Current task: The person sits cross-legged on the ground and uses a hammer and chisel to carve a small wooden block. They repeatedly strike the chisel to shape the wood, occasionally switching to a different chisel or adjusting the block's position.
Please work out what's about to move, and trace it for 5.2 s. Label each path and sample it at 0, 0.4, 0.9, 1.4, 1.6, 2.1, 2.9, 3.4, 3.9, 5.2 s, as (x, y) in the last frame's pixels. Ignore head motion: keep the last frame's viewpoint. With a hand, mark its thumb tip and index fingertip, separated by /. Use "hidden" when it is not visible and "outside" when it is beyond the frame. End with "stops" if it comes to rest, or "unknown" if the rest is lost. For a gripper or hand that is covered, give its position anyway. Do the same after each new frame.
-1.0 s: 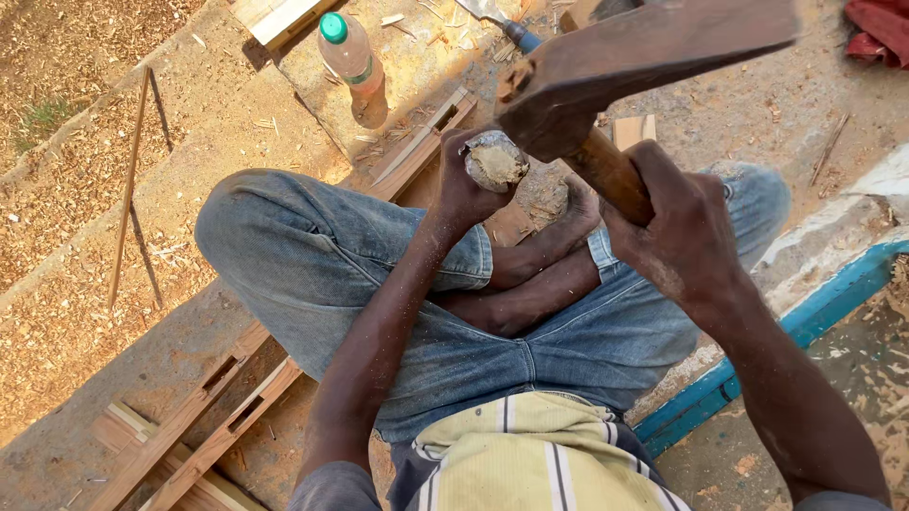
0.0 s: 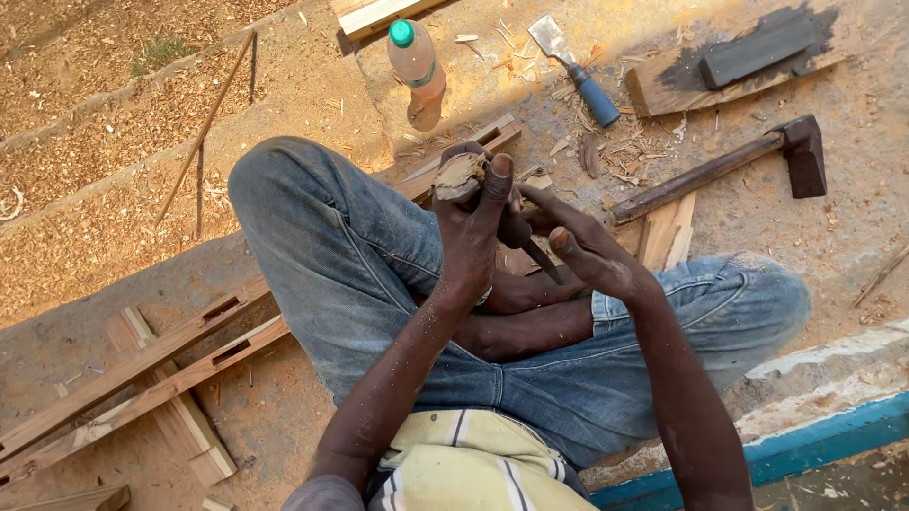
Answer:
black-handled chisel with mushroomed top: (508, 224) (603, 156) (562, 161) (583, 162) (579, 162) (598, 161) (572, 194) (442, 162) (444, 192) (432, 181)
long mortised wooden rail with pale edge: (234, 352) (194, 391) (207, 375) (199, 381) (209, 370) (214, 395) (266, 339) stops
left hand: (497, 169)/(489, 168) (252, 303)/(250, 289) (309, 319)/(292, 290) (309, 322)/(297, 290) (308, 326)/(290, 306) (313, 363)/(288, 351) (268, 300)/(253, 277) (441, 120)/(440, 140) (473, 176)/(457, 192) (406, 141)/(405, 159)
right hand: (561, 227)/(553, 187) (562, 180)/(582, 170) (541, 179)/(548, 165) (554, 175)/(557, 161) (551, 178)/(555, 167) (562, 171)/(569, 162) (537, 210)/(558, 189) (646, 160)/(668, 151) (683, 180)/(763, 167) (713, 175)/(715, 183)

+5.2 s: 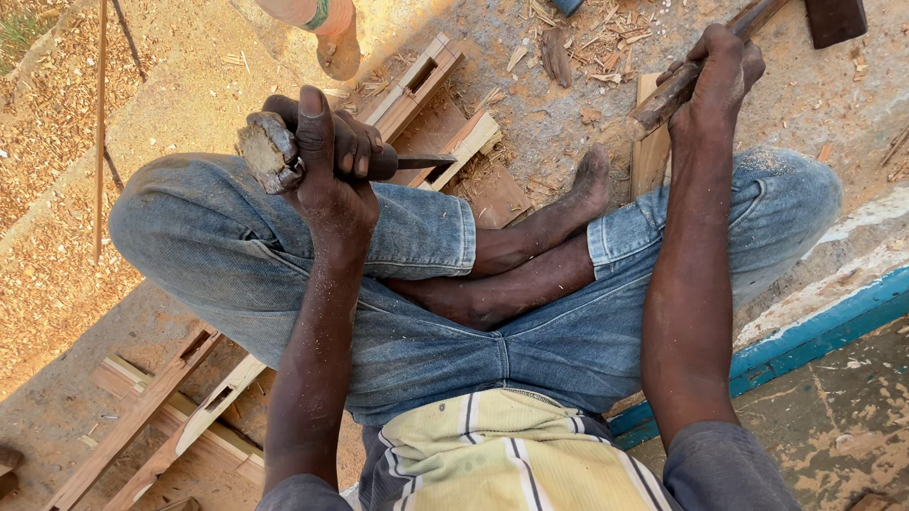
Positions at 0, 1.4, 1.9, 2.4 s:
wooden-handled hammer with axe-like head: (750, 20) (541, 142) (536, 149) (537, 155)
black-handled chisel with mushroomed top: (362, 160) (439, 111) (451, 122) (454, 119)
left hand: (312, 120)/(320, 142) (481, 81)/(432, 47) (502, 96)/(475, 70) (501, 102)/(474, 67)
right hand: (709, 40)/(712, 49) (612, 142)/(631, 119) (591, 184)/(619, 148) (592, 184)/(608, 142)

